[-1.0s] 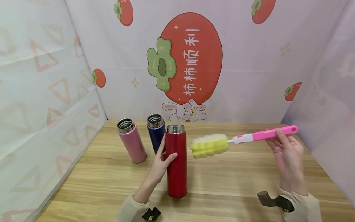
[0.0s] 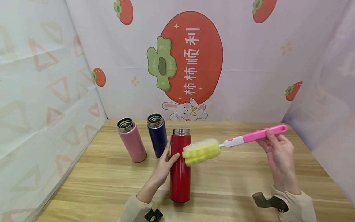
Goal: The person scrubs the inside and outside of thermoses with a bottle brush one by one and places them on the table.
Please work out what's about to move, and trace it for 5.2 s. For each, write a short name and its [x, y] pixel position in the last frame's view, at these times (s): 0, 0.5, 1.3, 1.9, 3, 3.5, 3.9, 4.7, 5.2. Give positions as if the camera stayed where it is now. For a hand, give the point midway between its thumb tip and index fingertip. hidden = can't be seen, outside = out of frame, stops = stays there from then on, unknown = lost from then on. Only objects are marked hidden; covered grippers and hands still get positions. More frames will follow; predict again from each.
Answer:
pink-handled yellow sponge bottle brush: [235, 141] [227, 154] [227, 151] [237, 135] [245, 132] [239, 133] [234, 138] [223, 165] [225, 156]
right hand: [268, 131] [257, 136] [257, 135] [270, 130] [279, 130] [274, 130] [268, 131] [249, 140] [253, 135]

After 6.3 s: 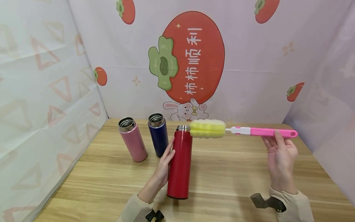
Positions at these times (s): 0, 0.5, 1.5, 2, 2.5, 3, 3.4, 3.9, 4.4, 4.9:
pink-handled yellow sponge bottle brush: [243, 131] [244, 131] [237, 135] [226, 150] [222, 166] [224, 152] [232, 137] [238, 132] [243, 130] [244, 130]
right hand: [278, 131] [279, 131] [271, 132] [257, 135] [248, 141] [254, 135] [265, 132] [272, 131] [278, 131] [279, 131]

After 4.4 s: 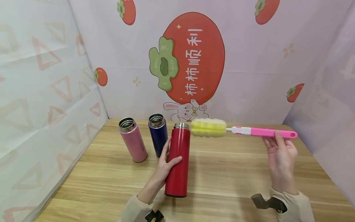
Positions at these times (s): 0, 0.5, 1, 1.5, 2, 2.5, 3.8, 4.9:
red thermos: [179, 161] [184, 159] [184, 159] [182, 157] [183, 157] [183, 158] [176, 153] [152, 139]
pink-handled yellow sponge bottle brush: [243, 131] [244, 131] [239, 135] [231, 149] [227, 161] [234, 141] [246, 134] [231, 146]
left hand: [175, 147] [177, 147] [176, 147] [174, 145] [174, 146] [175, 146] [165, 142] [136, 135]
right hand: [278, 132] [279, 132] [274, 132] [263, 135] [257, 139] [267, 133] [282, 132] [262, 135]

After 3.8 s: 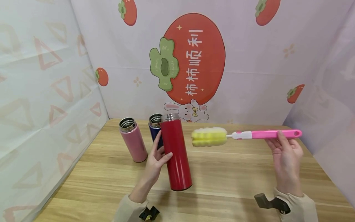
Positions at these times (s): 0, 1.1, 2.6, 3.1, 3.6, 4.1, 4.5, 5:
red thermos: [176, 153] [152, 139] stops
pink-handled yellow sponge bottle brush: [246, 135] [231, 147] [220, 152] [230, 147] [225, 147] [214, 152] [217, 152] [235, 145]
left hand: [165, 143] [137, 135] [136, 137] [136, 136] [137, 137] [137, 138] stops
right hand: [281, 132] [262, 135] [251, 140] [260, 135] [255, 137] [241, 141] [246, 140] [265, 136]

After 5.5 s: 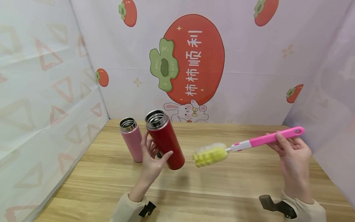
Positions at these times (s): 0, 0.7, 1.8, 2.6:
red thermos: [166, 141] [184, 140] [187, 139] [186, 142]
pink-handled yellow sponge bottle brush: [248, 144] [247, 151] [244, 158] [235, 162]
left hand: [159, 142] [181, 138] [185, 135] [184, 139]
right hand: [280, 134] [277, 140] [272, 146] [262, 149]

